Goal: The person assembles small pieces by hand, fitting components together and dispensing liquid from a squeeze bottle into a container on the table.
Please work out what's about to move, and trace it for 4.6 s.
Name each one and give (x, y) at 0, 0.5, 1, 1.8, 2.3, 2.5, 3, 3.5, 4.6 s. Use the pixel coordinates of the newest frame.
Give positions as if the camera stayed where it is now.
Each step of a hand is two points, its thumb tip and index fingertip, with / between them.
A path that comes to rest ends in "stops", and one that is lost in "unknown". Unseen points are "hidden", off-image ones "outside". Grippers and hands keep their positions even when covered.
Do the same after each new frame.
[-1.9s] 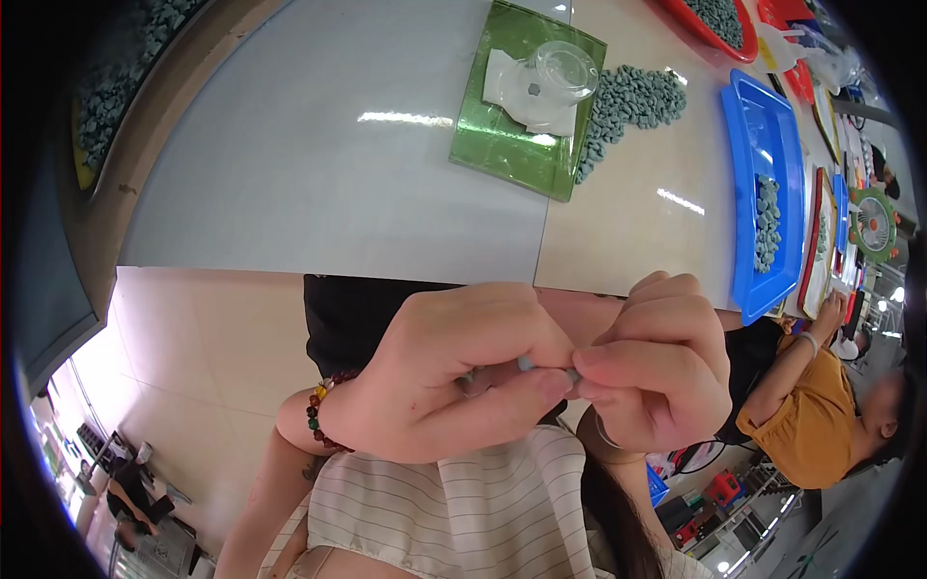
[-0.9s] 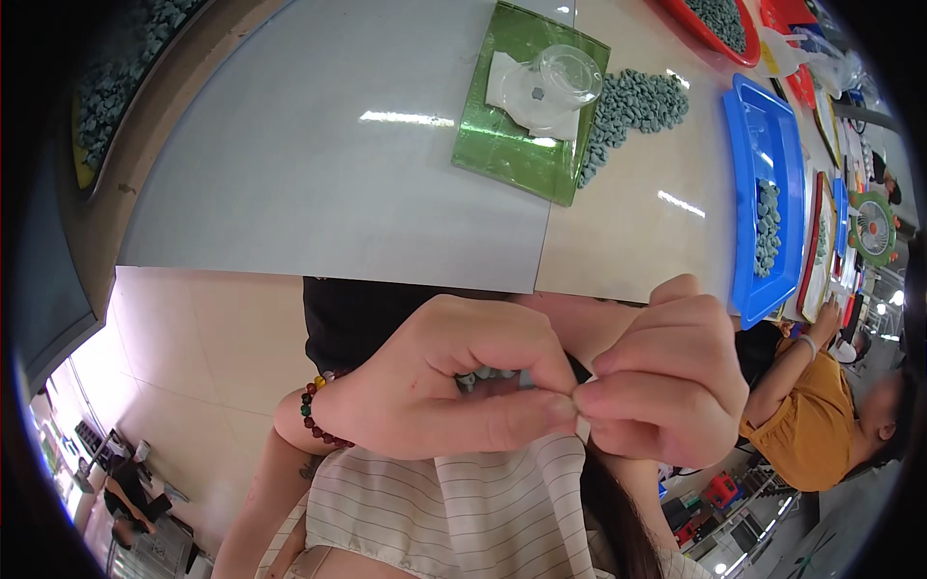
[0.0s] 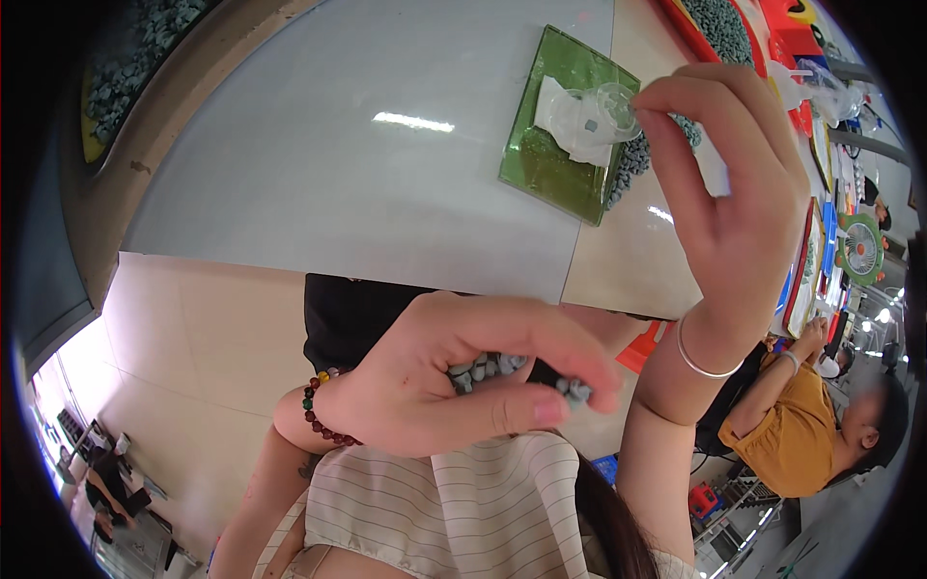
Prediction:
handful of grey-green plastic parts: (485, 371) (497, 373) (508, 388) (539, 364) (563, 334) (536, 393) (537, 322) (523, 336) (520, 363)
tiny grey-green plastic piece: (634, 110) (653, 401) (623, 411) hidden hidden hidden hidden hidden hidden
grey-green plastic body part: (574, 389) (592, 385) (606, 414) (626, 404) hidden hidden hidden hidden hidden
left hand: (572, 398)/(576, 365) (576, 385)/(590, 358) (591, 435)/(589, 395) (615, 438)/(600, 395) (611, 300)/(602, 335) (560, 327)/(567, 378) (570, 329)/(570, 356) (590, 353)/(582, 343) (593, 379)/(568, 372)
right hand: (664, 116)/(666, 105) (631, 396)/(651, 379) (604, 413)/(636, 406) (614, 412)/(647, 363) (780, 271)/(790, 255) (780, 268)/(797, 256) (634, 233)/(639, 215) (623, 257)/(634, 225) (596, 369)/(623, 360)

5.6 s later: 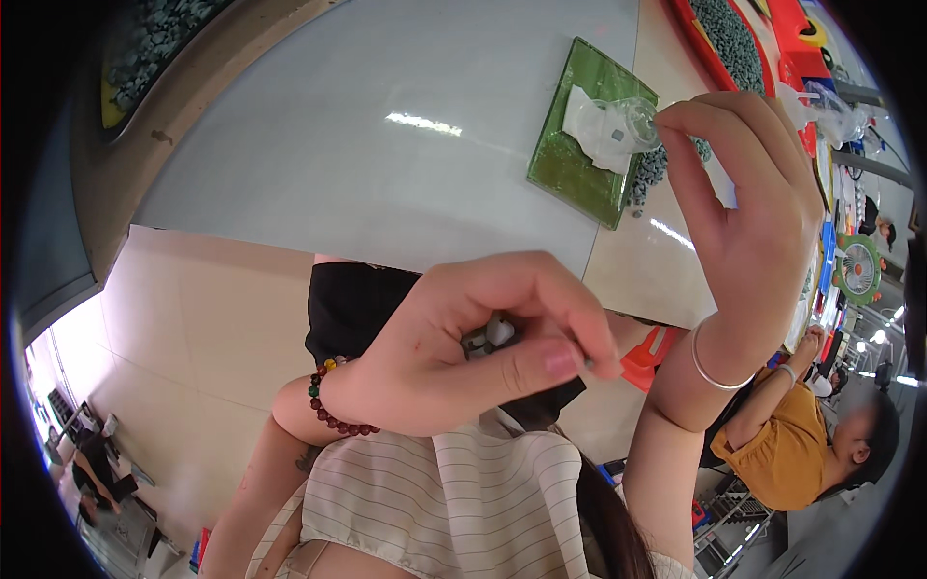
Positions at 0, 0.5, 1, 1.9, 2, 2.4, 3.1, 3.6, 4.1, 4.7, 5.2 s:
handful of grey-green plastic parts: (490, 334) (502, 336) (526, 358) (507, 352) (507, 345) (454, 387) (427, 516) (498, 427) (500, 319) (531, 352) (582, 353)
tiny grey-green plastic piece: (655, 122) (650, 375) (637, 379) hidden hidden hidden hidden hidden hidden hidden hidden
grey-green plastic body part: hidden (578, 339) (612, 372) (599, 380) (595, 371) (543, 392) (544, 486) (573, 430) (586, 334) hidden hidden
left hand: (592, 374)/(597, 344) (592, 363)/(582, 339) (598, 385)/(581, 346) (591, 413)/(574, 372) (585, 407)/(567, 364) (563, 428)/(505, 380) (535, 501)/(482, 495) (564, 446)/(568, 423) (570, 355)/(595, 315) (609, 416)/(594, 375) (672, 416)/(622, 371)
right hand: (690, 137)/(696, 122) (631, 367)/(649, 351) (618, 371)/(646, 357) outside/(671, 571) outside outside outside (661, 250)/(672, 237) (650, 238)/(657, 225) (598, 406)/(625, 406) (690, 401)/(704, 397)

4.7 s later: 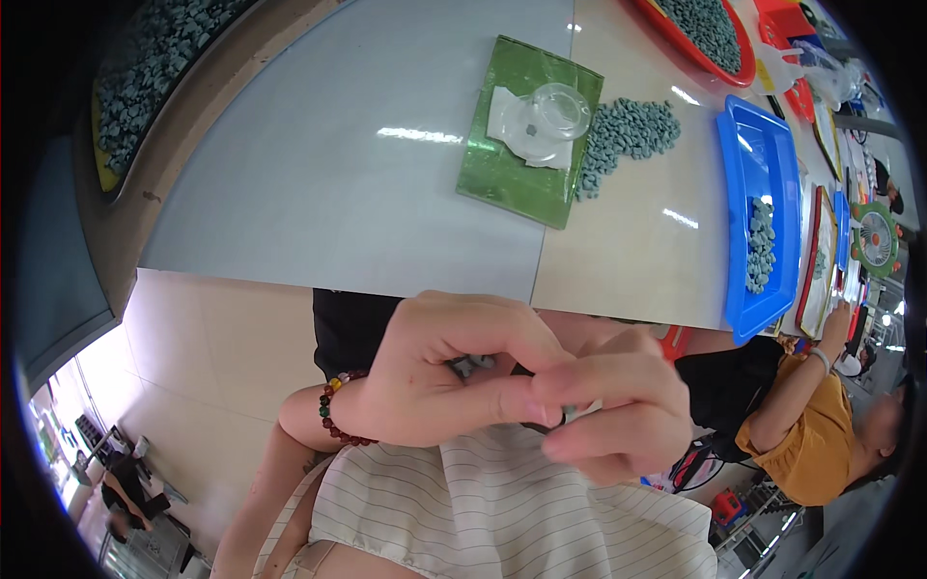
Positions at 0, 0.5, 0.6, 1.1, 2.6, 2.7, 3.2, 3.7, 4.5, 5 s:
handful of grey-green plastic parts: (472, 365) (512, 366) (521, 366) (494, 367) (461, 356) (453, 355) (409, 347) (455, 364) (476, 352) (450, 272)
tiny grey-green plastic piece: hidden hidden hidden (607, 382) (623, 110) (579, 99) (642, 320) (615, 396) hidden hidden
grey-green plastic body part: hidden hidden hidden hidden hidden hidden (489, 374) (552, 380) (582, 379) hidden
left hand: (557, 430)/(546, 386) (623, 433)/(583, 379) (582, 395)/(574, 376) (569, 385)/(576, 358) (468, 266)/(510, 302) (433, 299)/(499, 335) (470, 385)/(515, 323) (552, 396)/(565, 358) (569, 396)/(567, 355) (429, 211)/(462, 231)
right hand: (557, 417)/(575, 419) (666, 411)/(681, 406) (771, 351)/(769, 338) (616, 368)/(631, 362) (643, 109)/(652, 91) (619, 98)/(620, 79) (635, 301)/(658, 288) (593, 387)/(620, 372) (588, 384)/(616, 366) (782, 263)/(794, 250)

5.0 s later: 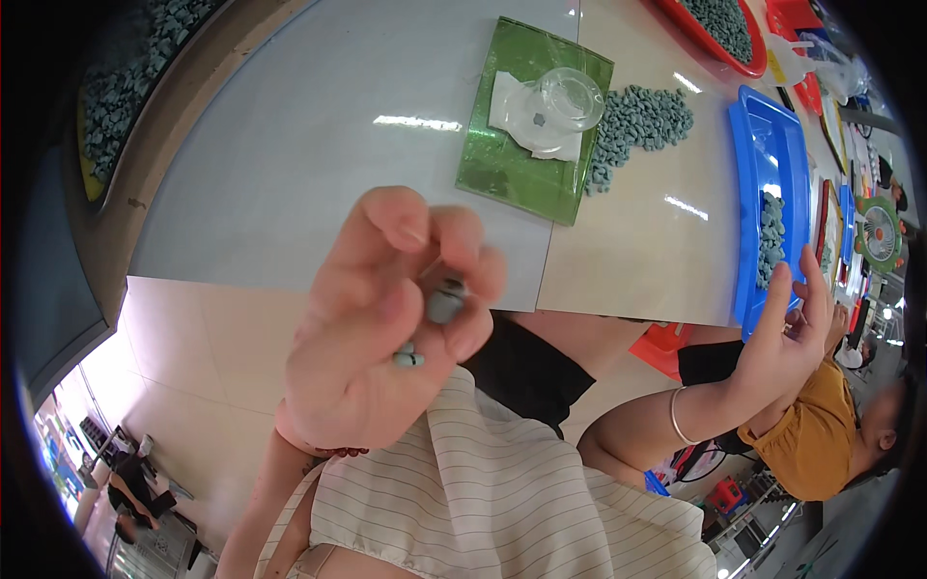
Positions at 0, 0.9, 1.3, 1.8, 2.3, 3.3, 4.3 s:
handful of grey-green plastic parts: (429, 321) (458, 387) (468, 409) (455, 412) (459, 365) (410, 394) (417, 406)
tiny grey-green plastic piece: hidden hidden (561, 417) (611, 311) (656, 171) (601, 435) (561, 429)
grey-green plastic body part: hidden hidden hidden hidden hidden (499, 427) (544, 429)
left hand: (400, 254)/(443, 268) (545, 420)/(539, 402) (539, 419)/(527, 409) (524, 418)/(510, 418) (479, 331)/(484, 349) (503, 445)/(505, 405) (527, 451)/(508, 412)
right hand: (792, 274)/(805, 260) (554, 387)/(577, 390) (558, 399)/(577, 398) (519, 407)/(557, 399) (672, 179)/(683, 172) (567, 414)/(594, 416) (548, 427)/(580, 410)

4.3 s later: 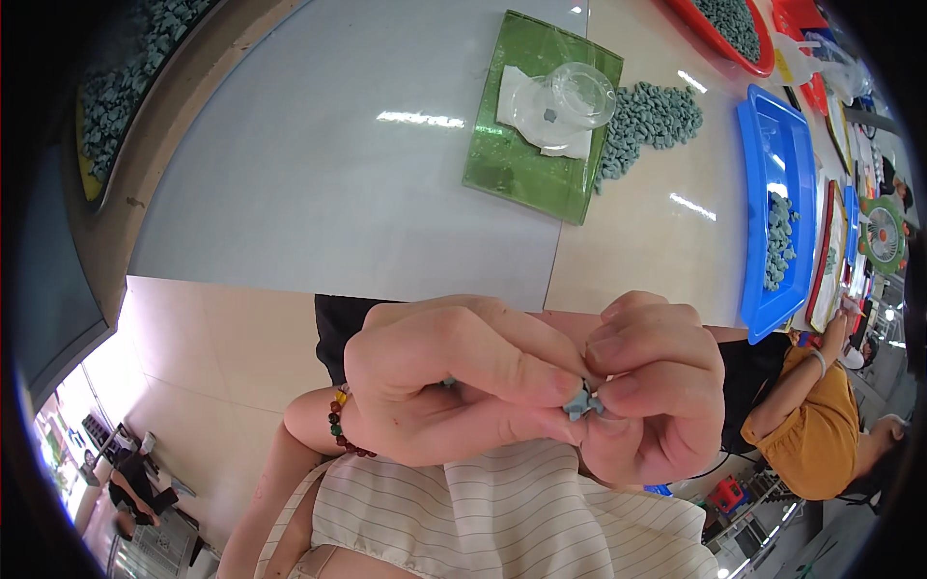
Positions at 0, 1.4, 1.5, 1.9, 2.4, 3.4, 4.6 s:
handful of grey-green plastic parts: (449, 384) (471, 284) (454, 310) (477, 327) (463, 350) hidden (408, 366)
tiny grey-green plastic piece: hidden hidden hidden hidden (608, 202) (582, 366) (681, 344)
left hand: (560, 429)/(544, 386) (479, 265)/(513, 276) (475, 302)/(531, 318) (508, 330)/(553, 342) (529, 352)/(541, 361) (541, 357)/(558, 358) (523, 412)/(525, 384)
right hand: (584, 401)/(612, 384) (735, 250)/(754, 229) (660, 237)/(674, 207) (619, 236)/(633, 204) (628, 224)/(636, 203) (571, 367)/(610, 353) (673, 338)/(678, 313)

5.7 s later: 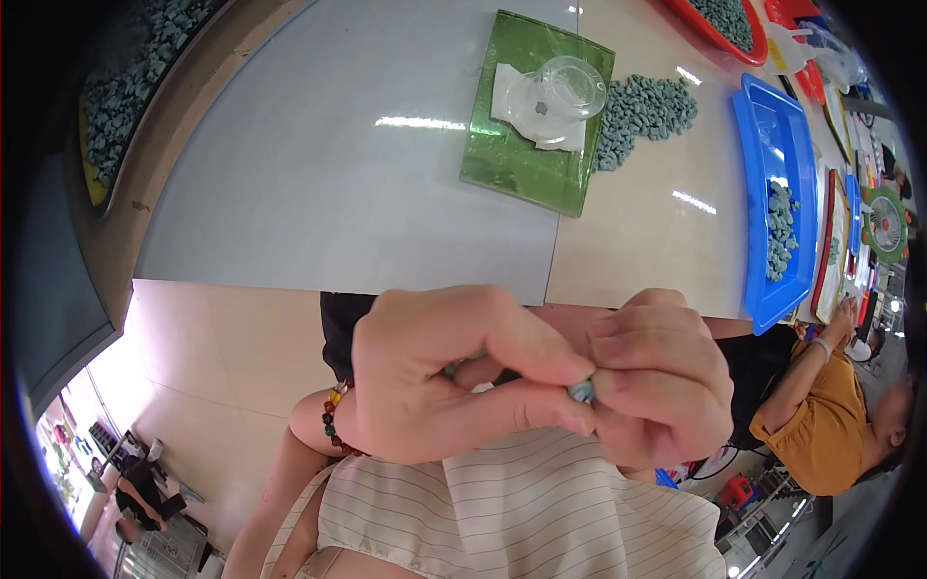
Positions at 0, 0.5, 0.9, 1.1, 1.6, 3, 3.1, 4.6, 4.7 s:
handful of grey-green plastic parts: (452, 371) (435, 272) (459, 335) (469, 360) hidden (417, 365) (416, 365) (443, 358) (446, 362)
tiny grey-green plastic piece: hidden hidden hidden (616, 180) (608, 197) (651, 165) (634, 136) (585, 382) hidden
grey-green plastic body part: hidden hidden hidden hidden hidden (512, 335) (515, 342) (573, 379) hidden
left hand: (570, 419)/(553, 373) (449, 221)/(467, 237) (544, 367)/(581, 387) (524, 362)/(553, 372) (524, 337)/(542, 331) (554, 373)/(549, 348) (538, 369)/(537, 341) (560, 405)/(539, 362) (564, 407)/(550, 365)
right hand: (562, 387)/(603, 376) (786, 250)/(810, 234) (632, 188)/(641, 169) (639, 193)/(646, 178) (628, 208)/(640, 196) (667, 176)/(690, 172) (661, 157)/(678, 149) (537, 394)/(578, 345) (536, 404)/(583, 350)

